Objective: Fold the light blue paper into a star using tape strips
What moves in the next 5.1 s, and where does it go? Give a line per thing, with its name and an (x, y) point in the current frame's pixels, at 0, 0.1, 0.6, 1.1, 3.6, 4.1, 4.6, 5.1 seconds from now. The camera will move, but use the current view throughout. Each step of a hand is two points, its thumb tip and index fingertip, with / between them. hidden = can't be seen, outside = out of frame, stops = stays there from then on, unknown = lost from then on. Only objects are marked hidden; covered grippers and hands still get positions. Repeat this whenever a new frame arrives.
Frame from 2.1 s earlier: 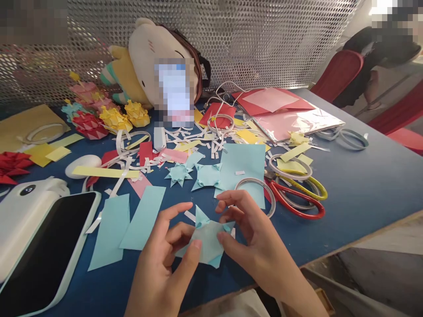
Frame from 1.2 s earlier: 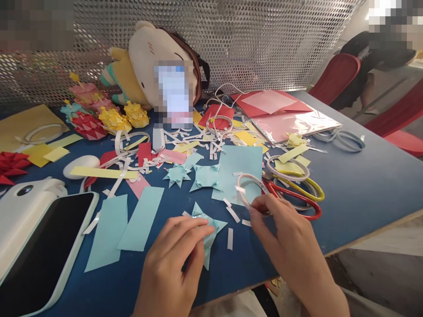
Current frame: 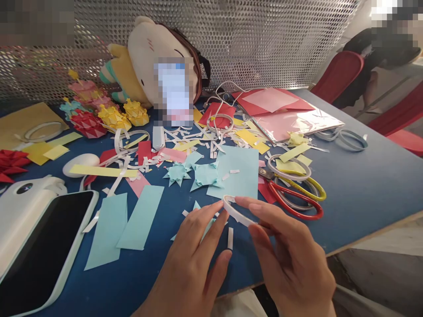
thin white tape roll: (242, 212) (242, 212) (238, 213) (237, 212) (264, 195) (251, 210) stops
short white tape strip: hidden hidden hidden (212, 234) (182, 210) (211, 219) (226, 255) (211, 237)
left hand: (221, 246)/(231, 213) (220, 244)/(228, 209) (211, 241)/(225, 223) (189, 234)/(192, 237) (151, 213)/(186, 208) (200, 221)/(210, 203) (175, 225)/(169, 212) (196, 228)/(188, 210)
right hand: (257, 228)/(244, 208) (258, 227)/(246, 206) (248, 239)/(232, 225) (240, 227)/(222, 230) (265, 200)/(248, 174) (205, 234)/(207, 247) (232, 259)/(241, 278) (221, 245)/(224, 258)

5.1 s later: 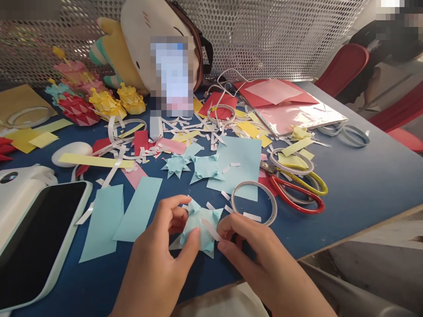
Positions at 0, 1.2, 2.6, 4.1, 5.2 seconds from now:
large light blue origami star: (200, 227) (200, 224) (184, 223) (197, 219) (202, 219)
short white tape strip: (211, 231) (204, 226) (181, 224) (196, 221) (209, 211)
left hand: (197, 221)/(188, 203) (201, 221)/(184, 198) (182, 213)/(155, 194) (193, 216)/(185, 233) (197, 227)/(192, 249)
right hand: (222, 238)/(225, 251) (211, 232)/(217, 248) (218, 225)/(220, 223) (218, 217)/(223, 214) (212, 215)/(205, 226)

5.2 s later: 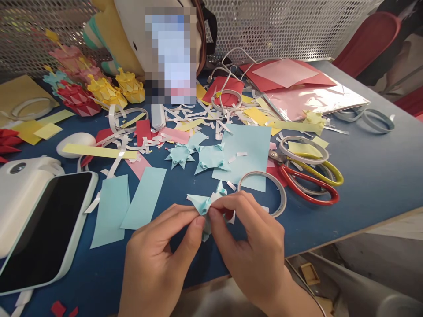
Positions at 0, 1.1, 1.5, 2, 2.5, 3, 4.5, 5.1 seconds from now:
large light blue origami star: (208, 210) (204, 213) (203, 210) (203, 210) (203, 211) (202, 210) (203, 219) (203, 214)
left hand: (202, 217)/(198, 239) (195, 220)/(197, 247) (196, 217)/(199, 243) (195, 217)/(200, 242) (194, 216)/(196, 242) (194, 217)/(198, 238) (197, 216)/(200, 240) (198, 216)/(200, 239)
right hand: (218, 205)/(211, 216) (211, 210)/(206, 223) (209, 212)/(200, 221) (209, 213)/(197, 224) (213, 206)/(204, 223) (210, 208)/(202, 218) (215, 208)/(206, 223) (212, 208)/(209, 223)

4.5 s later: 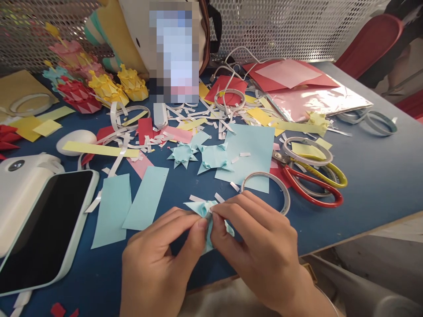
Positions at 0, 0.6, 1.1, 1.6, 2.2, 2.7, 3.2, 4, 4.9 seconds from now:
large light blue origami star: (208, 220) (208, 215) (211, 216) (209, 216) (217, 218) (221, 231) (222, 235) (212, 215) (208, 202)
short white tape strip: hidden hidden (221, 215) (283, 199) hidden hidden hidden hidden hidden
left hand: (202, 218)/(205, 242) (203, 218)/(205, 241) (199, 218)/(201, 244) (186, 211)/(188, 238) (204, 215)/(197, 242) (205, 222)/(195, 243) (212, 216)/(206, 207) (199, 211)/(201, 182) (221, 228)/(243, 194)
right hand: (220, 209)/(211, 224) (218, 209)/(214, 225) (234, 208)/(228, 227) (288, 195)/(285, 192) (226, 226)/(211, 224) (240, 226)/(236, 200) (234, 229)/(240, 185) (228, 209)/(216, 194) (272, 221)/(258, 238)

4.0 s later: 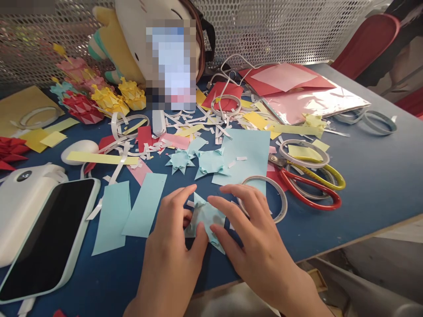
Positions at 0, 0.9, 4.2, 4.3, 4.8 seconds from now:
large light blue origami star: (207, 221) (203, 208) (203, 208) (203, 208) (204, 222)
thin white tape roll: (262, 200) (259, 202) (270, 187) stops
short white tape strip: hidden hidden (222, 215) (211, 216) (207, 223)
left hand: (196, 217)/(197, 187) (216, 234)/(236, 200) (167, 217)/(174, 199) (179, 215)/(182, 190) (189, 210)/(193, 190)
right hand: (224, 214)/(211, 200) (265, 225)/(252, 243) (230, 212)/(239, 226) (220, 215)/(230, 228) (216, 207)/(220, 225)

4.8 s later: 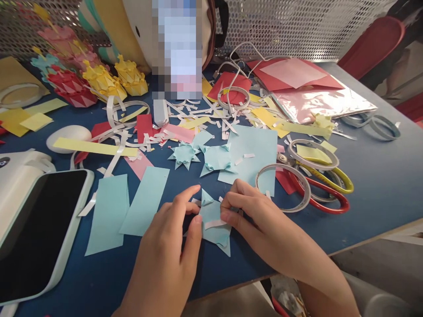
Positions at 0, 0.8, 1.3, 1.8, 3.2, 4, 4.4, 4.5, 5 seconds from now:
large light blue origami star: (213, 223) (213, 227) (215, 229) (223, 233) (207, 213) (203, 216) stops
short white tape strip: (215, 224) (216, 224) (215, 228) (222, 237) (205, 221) hidden hidden hidden hidden
left hand: (196, 210)/(199, 188) (204, 215)/(201, 191) (204, 220)/(198, 195) (203, 220)/(198, 194) (204, 222)/(196, 239) (203, 220)/(205, 251) (205, 225)/(206, 253) (206, 226)/(205, 255) (199, 222)/(203, 249)
right hand: (224, 207)/(229, 227) (224, 209)/(229, 226) (223, 212)/(233, 219) (229, 228)/(224, 206) (220, 219)/(209, 230) (216, 219)/(203, 224) (215, 217)/(202, 223) (222, 211)/(208, 221) (214, 218)/(203, 227)

